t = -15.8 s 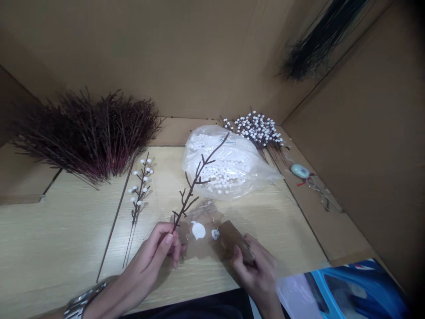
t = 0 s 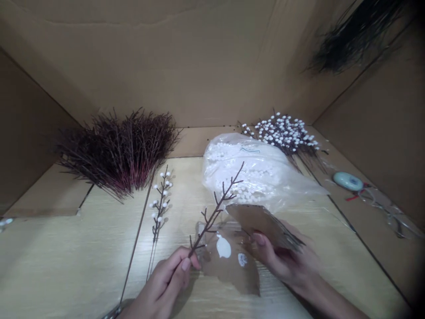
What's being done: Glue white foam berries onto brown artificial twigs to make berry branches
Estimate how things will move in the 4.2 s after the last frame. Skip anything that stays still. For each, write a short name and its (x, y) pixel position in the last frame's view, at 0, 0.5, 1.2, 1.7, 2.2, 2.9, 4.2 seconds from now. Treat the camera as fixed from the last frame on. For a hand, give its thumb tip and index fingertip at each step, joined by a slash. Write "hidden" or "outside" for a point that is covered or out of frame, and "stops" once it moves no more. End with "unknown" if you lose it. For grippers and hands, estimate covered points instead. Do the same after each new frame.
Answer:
bare brown artificial twig: (218, 208) (218, 208) (219, 208) (218, 206) (218, 205) (218, 205) (230, 221)
folded brown cardboard glue applicator: hidden hidden (261, 222) (259, 222) (261, 223) hidden (292, 217)
left hand: (189, 256)/(197, 274) (189, 257)/(199, 272) (188, 256)/(198, 270) (188, 257)/(199, 269) (188, 257)/(198, 270) (189, 257)/(199, 269) (194, 266)/(203, 273)

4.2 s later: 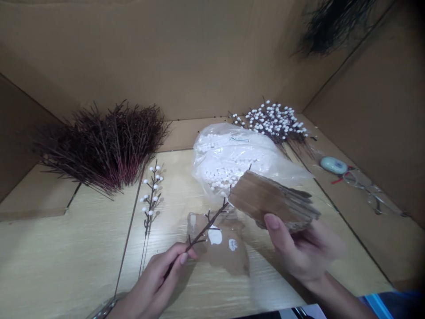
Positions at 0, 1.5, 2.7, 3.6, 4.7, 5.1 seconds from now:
folded brown cardboard glue applicator: (272, 200) (261, 196) (263, 198) (265, 202) (264, 204) (270, 206)
right hand: (265, 212)/(282, 243) (258, 211)/(257, 226) (259, 212)/(259, 227) (260, 212)/(250, 214) (261, 214)/(249, 213) (262, 215)/(256, 220)

